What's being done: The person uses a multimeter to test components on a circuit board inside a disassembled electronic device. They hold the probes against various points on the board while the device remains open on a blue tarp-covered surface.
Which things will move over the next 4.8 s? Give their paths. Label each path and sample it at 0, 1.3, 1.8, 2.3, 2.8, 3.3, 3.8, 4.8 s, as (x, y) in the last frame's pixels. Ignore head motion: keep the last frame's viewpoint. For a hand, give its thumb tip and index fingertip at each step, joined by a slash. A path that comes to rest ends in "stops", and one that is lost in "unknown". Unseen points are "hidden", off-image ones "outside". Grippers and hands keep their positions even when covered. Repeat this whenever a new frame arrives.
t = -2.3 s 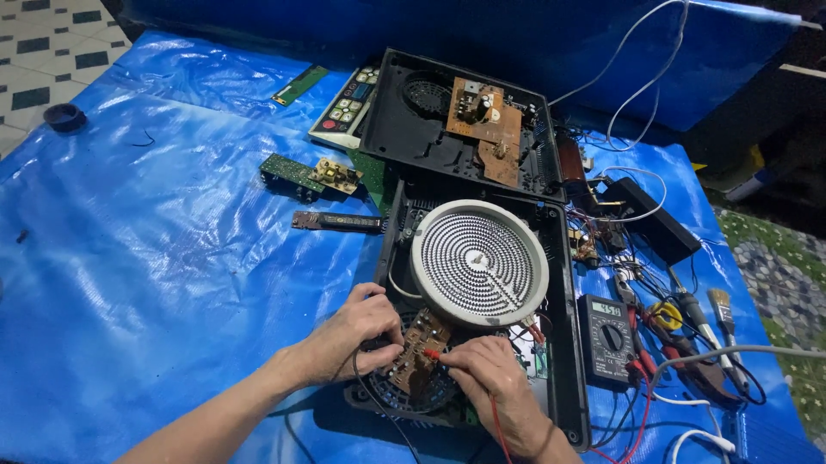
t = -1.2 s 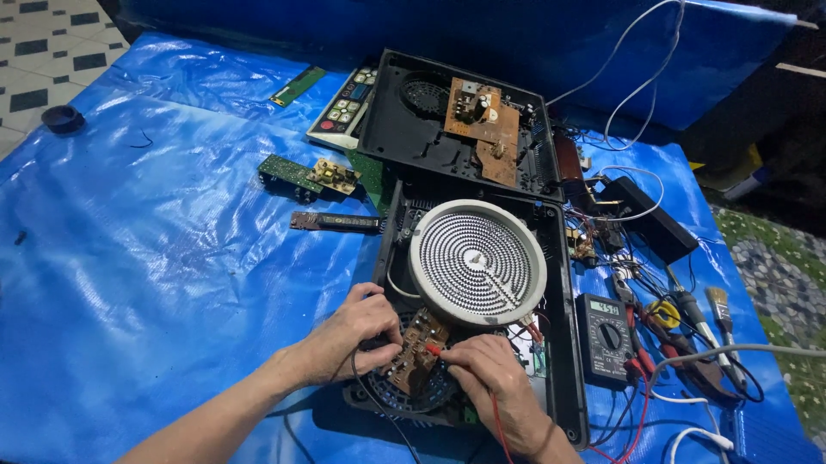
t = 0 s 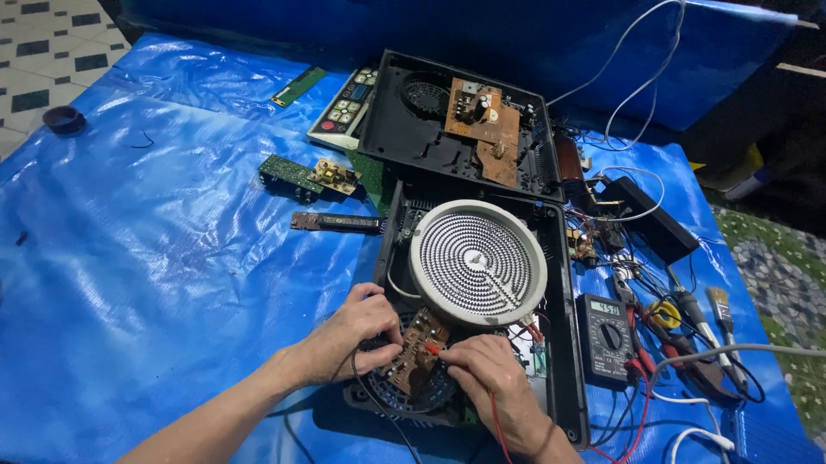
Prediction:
red multimeter probe: (436, 351) (435, 353) (429, 363) stops
right hand: (450, 367)/(440, 355) (449, 368)/(440, 358) (443, 378)/(434, 369) stops

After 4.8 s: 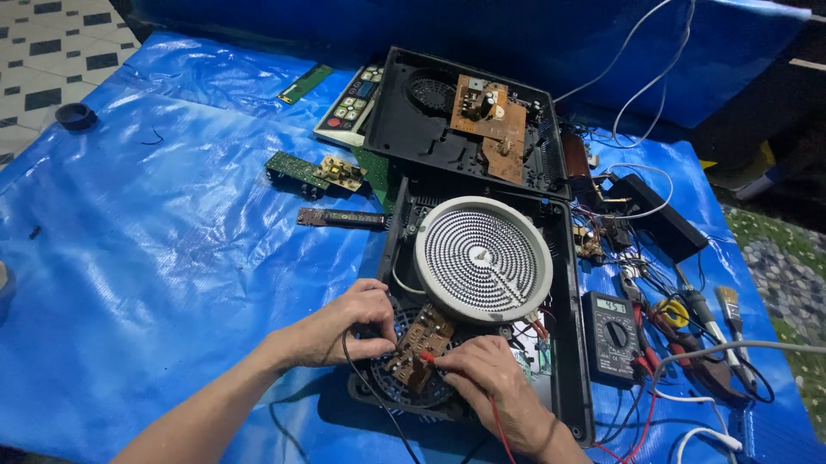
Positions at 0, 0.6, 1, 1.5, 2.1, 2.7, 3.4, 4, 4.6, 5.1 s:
red multimeter probe: (431, 358) (432, 358) (436, 354) (442, 352) (439, 349) (439, 348) (438, 348) (439, 347) (440, 346) (445, 342)
left hand: (396, 348)/(391, 349) (394, 347)/(388, 349) (396, 343)/(387, 343) (408, 346)/(398, 347) (409, 344)/(402, 345) (410, 345)/(400, 347) (411, 345)/(401, 346) (409, 343)/(401, 346) (410, 345)/(401, 347) (409, 336)/(402, 341)
right hand: (444, 376)/(435, 362) (445, 375)/(434, 363) (450, 372)/(441, 358) (452, 367)/(444, 357) (451, 366)/(443, 356) (451, 365)/(443, 355) (452, 366)/(443, 356) (452, 364)/(444, 357) (455, 363)/(444, 354) (459, 361)/(451, 351)

